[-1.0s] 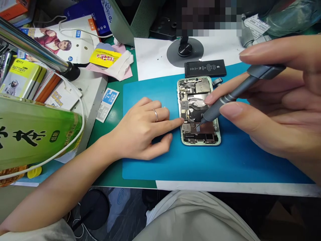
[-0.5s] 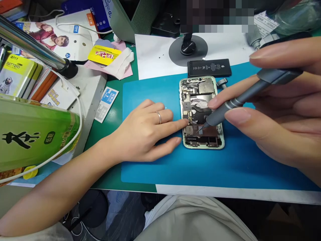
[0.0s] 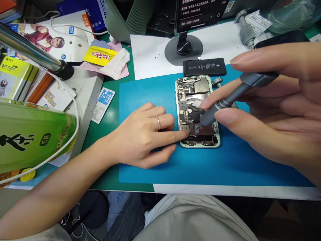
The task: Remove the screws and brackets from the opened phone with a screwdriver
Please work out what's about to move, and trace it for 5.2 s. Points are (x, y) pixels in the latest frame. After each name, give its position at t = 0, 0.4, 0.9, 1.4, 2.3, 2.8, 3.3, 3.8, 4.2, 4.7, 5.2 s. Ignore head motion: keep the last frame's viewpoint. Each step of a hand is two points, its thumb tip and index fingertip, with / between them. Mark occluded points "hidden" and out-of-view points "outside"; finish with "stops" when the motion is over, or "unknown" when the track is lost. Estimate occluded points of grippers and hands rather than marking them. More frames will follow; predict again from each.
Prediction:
gray precision screwdriver: (230, 100) (230, 101) (221, 106) (219, 107) (208, 126) (207, 129) (217, 135) (230, 141) (220, 140) (225, 133) (262, 91)
left hand: (175, 142)/(187, 133) (174, 143)/(186, 135) (175, 143)/(185, 136) (175, 143)/(185, 135) (173, 143)/(185, 135) (175, 145)/(187, 137) (177, 144)/(189, 138) (179, 144)/(187, 141) (182, 146)/(185, 141) (182, 147)/(194, 139) (149, 99)/(153, 97)
right hand: (223, 117)/(231, 69) (237, 140)/(248, 80) (209, 111)/(213, 74) (207, 114)/(209, 79) unknown

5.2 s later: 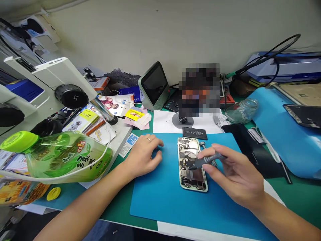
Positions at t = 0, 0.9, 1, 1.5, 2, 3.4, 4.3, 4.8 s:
gray precision screwdriver: (205, 161) (211, 154) (211, 153) (230, 151) (232, 158) (222, 158) (224, 159) (225, 160)
left hand: (160, 149)/(162, 148) (170, 152)/(168, 155) (171, 152)/(167, 155) (185, 143)/(172, 148) (189, 144)/(175, 147) (194, 150)/(181, 152) (192, 149)/(181, 150) (191, 149)/(178, 150)
right hand: (206, 166)/(211, 145) (206, 159)/(206, 139) (206, 158)/(206, 136) (222, 157)/(239, 142) (219, 163)/(243, 163) (210, 161)/(229, 170) (211, 161)/(213, 156) (212, 160)/(215, 159)

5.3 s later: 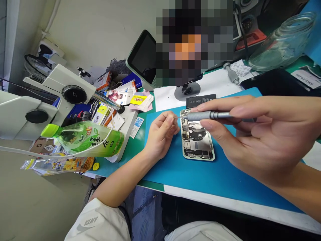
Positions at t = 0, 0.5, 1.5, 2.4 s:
gray precision screwdriver: (215, 116) (213, 116) (213, 118) (205, 113)
left hand: (178, 114)/(174, 119) (179, 114)/(173, 119) (178, 113)/(173, 120) (177, 118)/(177, 110)
right hand: (199, 121)/(200, 115) (198, 122)/(195, 114) (197, 124)/(194, 120) (198, 118)/(208, 99)

